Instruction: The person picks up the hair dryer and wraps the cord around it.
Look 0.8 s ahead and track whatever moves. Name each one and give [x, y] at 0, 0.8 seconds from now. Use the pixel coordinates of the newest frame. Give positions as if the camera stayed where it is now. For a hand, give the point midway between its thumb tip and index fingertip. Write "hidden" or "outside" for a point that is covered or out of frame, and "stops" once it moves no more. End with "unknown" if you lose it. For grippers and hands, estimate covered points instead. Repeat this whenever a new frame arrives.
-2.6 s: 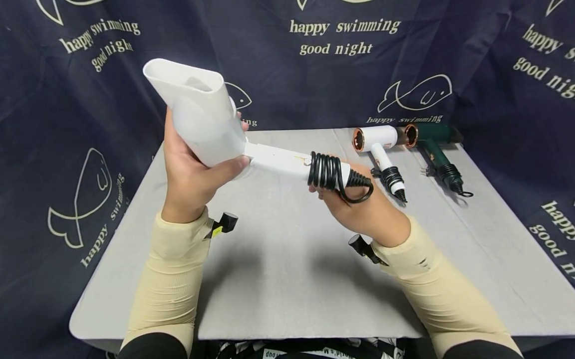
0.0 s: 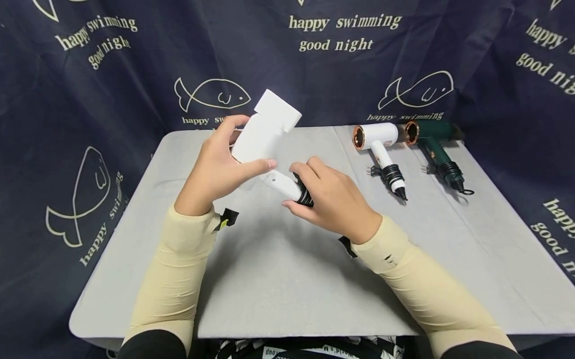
white hair dryer with flat nozzle and black cord: [264, 143] [323, 144]
left hand: [268, 142] [277, 152]
right hand: [296, 187] [333, 170]

